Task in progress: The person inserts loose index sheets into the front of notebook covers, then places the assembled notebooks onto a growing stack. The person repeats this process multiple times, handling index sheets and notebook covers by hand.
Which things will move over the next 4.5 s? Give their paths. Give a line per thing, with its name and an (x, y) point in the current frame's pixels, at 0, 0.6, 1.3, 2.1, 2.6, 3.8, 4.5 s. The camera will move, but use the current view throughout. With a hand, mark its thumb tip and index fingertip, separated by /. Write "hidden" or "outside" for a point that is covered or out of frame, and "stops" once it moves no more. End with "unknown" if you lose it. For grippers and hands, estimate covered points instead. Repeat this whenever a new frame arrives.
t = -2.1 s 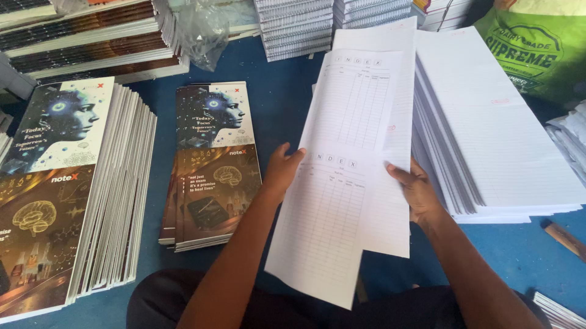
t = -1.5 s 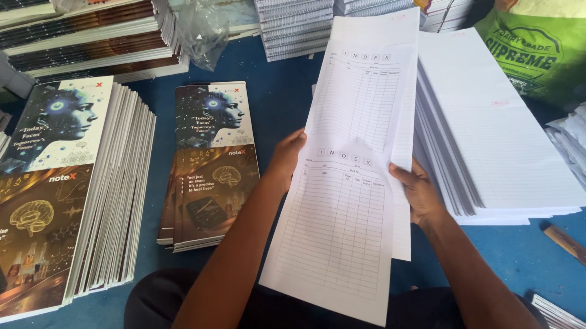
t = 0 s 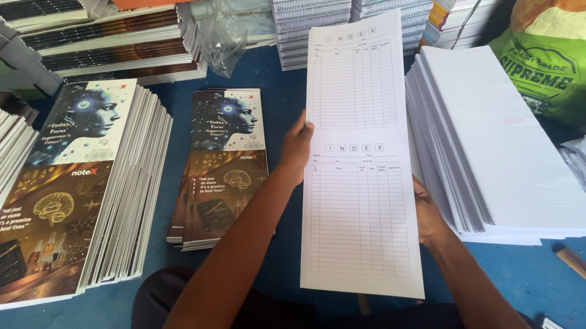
index sheet with ruled pages: (357, 151) (356, 150) (351, 149) (380, 150) (357, 155) (356, 187) (364, 176)
left hand: (311, 124)/(308, 111) (310, 123)/(307, 109) (318, 124)/(320, 130) (342, 117)/(351, 117) (327, 128)/(330, 132) (327, 209)/(320, 195) (275, 242)/(264, 210)
right hand: (387, 186)/(380, 175) (387, 186)/(379, 176) (378, 194)/(371, 181) (407, 172)/(388, 176) (380, 184)/(379, 175) (370, 206)/(377, 199) (383, 194)/(386, 183)

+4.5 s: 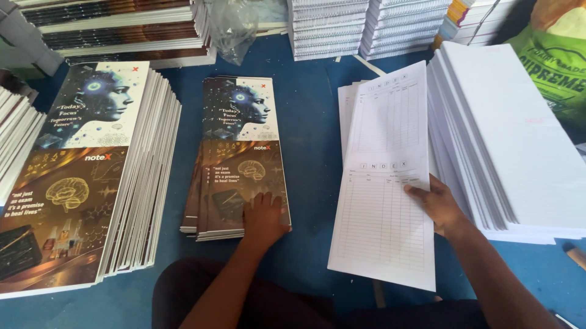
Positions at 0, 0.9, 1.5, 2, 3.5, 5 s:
index sheet with ruled pages: (385, 169) (384, 180) (408, 172) (418, 172) (438, 146) hidden
printed noteX notebook cover: (242, 146) (256, 143) (315, 158) (324, 162) (376, 157) (373, 154)
left hand: (291, 233)/(280, 200) (269, 173)/(269, 170) (335, 201)/(328, 203) (334, 207)/(333, 207) (354, 191)/(347, 178) (325, 155)/(324, 139)
right hand: (406, 188)/(407, 177) (403, 202)/(408, 192) (431, 194)/(435, 180) (443, 195)/(446, 186) (413, 187)/(413, 173) (407, 191)/(403, 177)

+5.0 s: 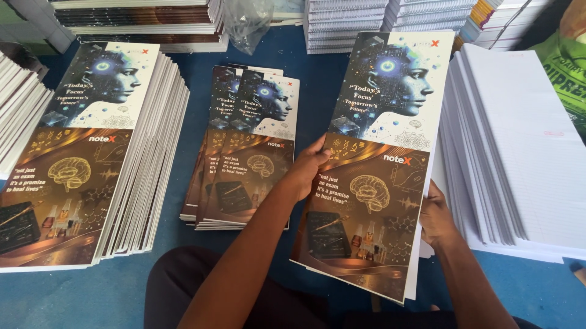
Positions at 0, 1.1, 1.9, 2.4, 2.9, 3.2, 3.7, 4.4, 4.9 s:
printed noteX notebook cover: (377, 151) (380, 152) (361, 182) (362, 176) (351, 162) (306, 127) (157, 116) (88, 140) (93, 139)
left hand: (329, 150)/(329, 134) (338, 161)/(338, 142) (332, 185)/(331, 172) (332, 199)/(329, 181) (314, 180)/(314, 161) (259, 150)/(263, 130) (98, 143)/(105, 123) (27, 172)/(29, 157) (29, 165)/(33, 170)
right hand: (407, 192)/(404, 177) (401, 202)/(401, 190) (402, 192)/(387, 202) (389, 202)/(386, 198) (380, 197)/(374, 186) (330, 173)/(326, 159) (179, 157)/(179, 146) (107, 178)/(109, 166) (102, 180)/(122, 166)

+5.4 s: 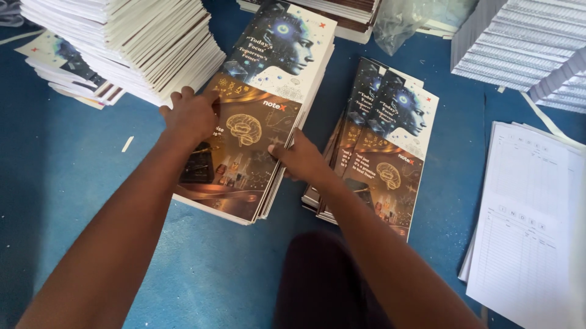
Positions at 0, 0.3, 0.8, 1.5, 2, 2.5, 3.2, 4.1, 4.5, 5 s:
printed noteX notebook cover: (254, 99) (253, 97) (262, 86) stops
folded white index sheet: (528, 216) (528, 216) (528, 216) (528, 216) (509, 213) (520, 218) (490, 209) (472, 207) (469, 208) (488, 210)
left hand: (213, 113)/(217, 94) (232, 108)/(230, 79) (428, 137)/(440, 129) (474, 281)/(484, 259) (469, 283)/(479, 268) (470, 273)/(474, 254) (461, 219)/(435, 206) (420, 213)/(414, 215) (406, 216)/(395, 199) (459, 222)/(454, 209)
right hand: (269, 146)/(283, 135) (330, 149)/(347, 131) (477, 234)/(489, 219) (502, 290)/(549, 313) (496, 290)/(548, 314) (506, 277)/(519, 264) (481, 283)/(482, 254) (487, 282)/(503, 264) (488, 284)/(504, 267) outside

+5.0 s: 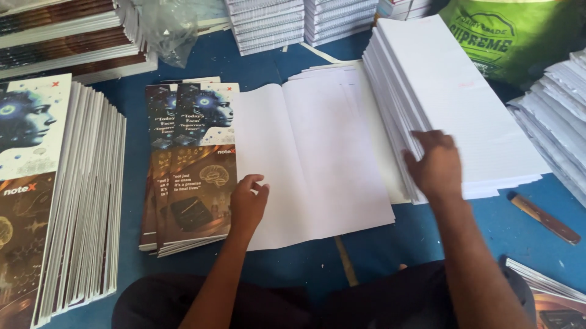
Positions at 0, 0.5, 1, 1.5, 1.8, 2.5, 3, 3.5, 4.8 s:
folded white index sheet: (300, 157) (304, 157) (304, 157) (304, 157) (304, 157) (304, 157) (304, 157) (298, 156) (311, 151)
bundle of ruled pages: (454, 95) (453, 93) (447, 100) (448, 101) (438, 105) (411, 114) (399, 106) (380, 110) (344, 141)
left hand: (267, 187)/(262, 178) (333, 182)/(326, 171) (391, 147)/(406, 162) (429, 162)/(420, 152) (405, 164)/(400, 152) (363, 171)/(360, 162) (344, 176)/(345, 179) (260, 199)/(227, 189) (292, 164)/(290, 158)
right hand: (406, 152)/(414, 133) (447, 156)/(456, 140) (411, 156)/(423, 150) (467, 135)/(496, 140) (463, 140)/(496, 143) (431, 139)/(434, 143) (422, 138)/(424, 122) (405, 144)/(406, 129) (342, 168)/(341, 155)

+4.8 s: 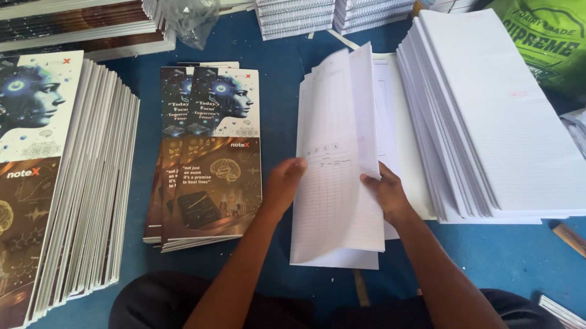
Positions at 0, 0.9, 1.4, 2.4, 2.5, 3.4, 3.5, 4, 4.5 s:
folded white index sheet: (330, 155) (322, 140) (318, 134) (314, 136) (310, 136) (340, 133) (342, 133) (327, 140) (345, 144)
left hand: (307, 168)/(306, 161) (277, 144)/(275, 129) (272, 137)/(269, 121) (271, 129)/(277, 129) (269, 130)/(275, 132) (292, 118)/(298, 115) (295, 119)/(300, 117) (295, 128)/(299, 126) (314, 180)/(315, 171)
right hand: (362, 177)/(362, 162) (353, 166)/(346, 154) (350, 171)/(344, 161) (347, 173)/(344, 163) (343, 174)/(340, 163) (362, 161)/(344, 162) (370, 162)/(353, 163) (349, 172)/(357, 152) (360, 167)/(366, 156)

